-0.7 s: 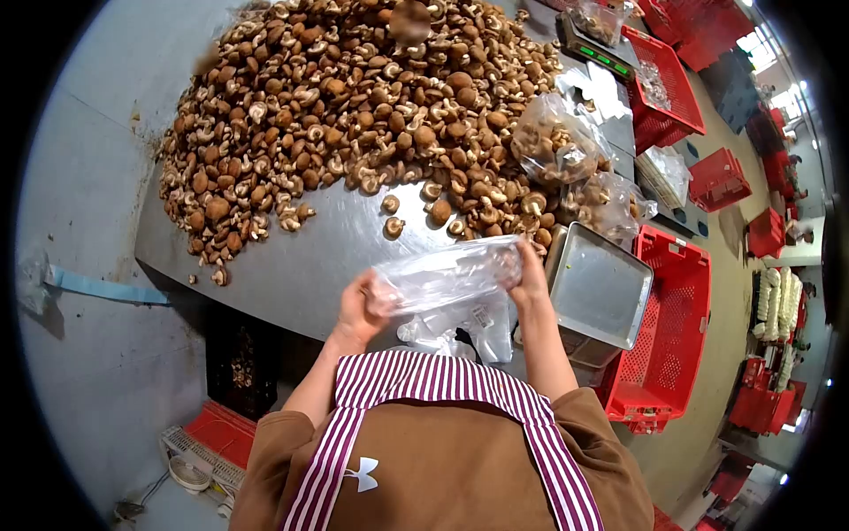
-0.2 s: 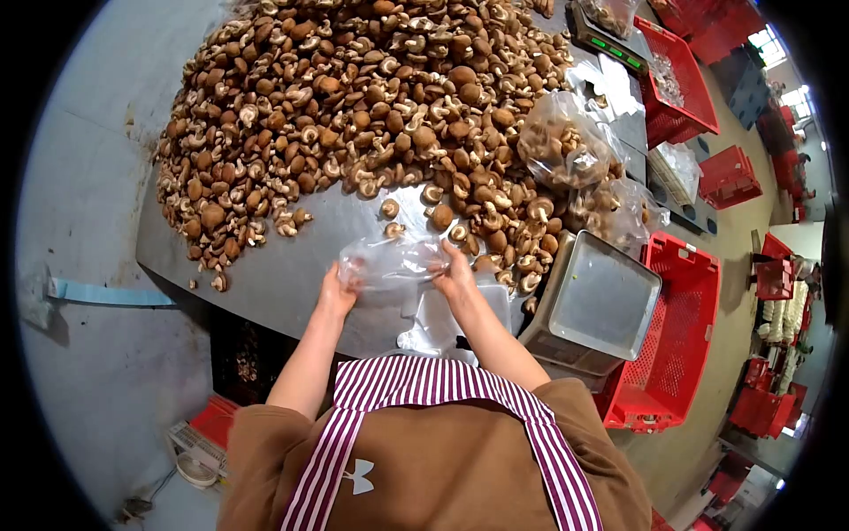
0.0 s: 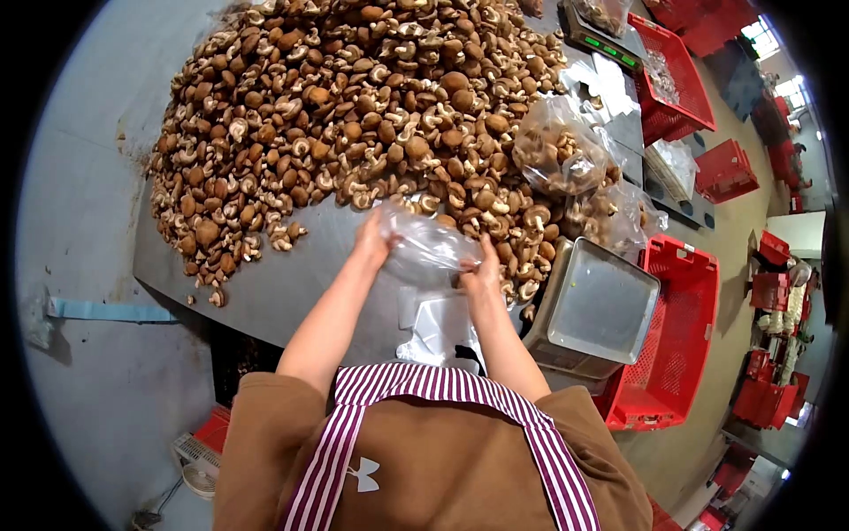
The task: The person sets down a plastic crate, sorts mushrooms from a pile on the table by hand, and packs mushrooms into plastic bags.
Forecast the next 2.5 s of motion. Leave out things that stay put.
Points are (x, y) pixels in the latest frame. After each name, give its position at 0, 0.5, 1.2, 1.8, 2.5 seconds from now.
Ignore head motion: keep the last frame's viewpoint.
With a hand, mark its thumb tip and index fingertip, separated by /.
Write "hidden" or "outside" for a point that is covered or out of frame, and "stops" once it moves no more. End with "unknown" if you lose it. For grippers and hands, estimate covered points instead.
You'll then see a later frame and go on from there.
clear plastic bag: (428, 246) (397, 221) (412, 206) (412, 207) (420, 265)
bunch of brown shiitake mushrooms: hidden (400, 176) (411, 172) (415, 173) (417, 250)
left hand: (378, 210)/(391, 208) (338, 182)/(353, 188) (358, 160)/(367, 165) (404, 144)/(391, 145) (364, 254)/(370, 233)
right hand: (484, 232)/(473, 240) (459, 177)/(452, 186) (457, 161)/(460, 166) (433, 150)/(453, 140) (484, 263)/(474, 254)

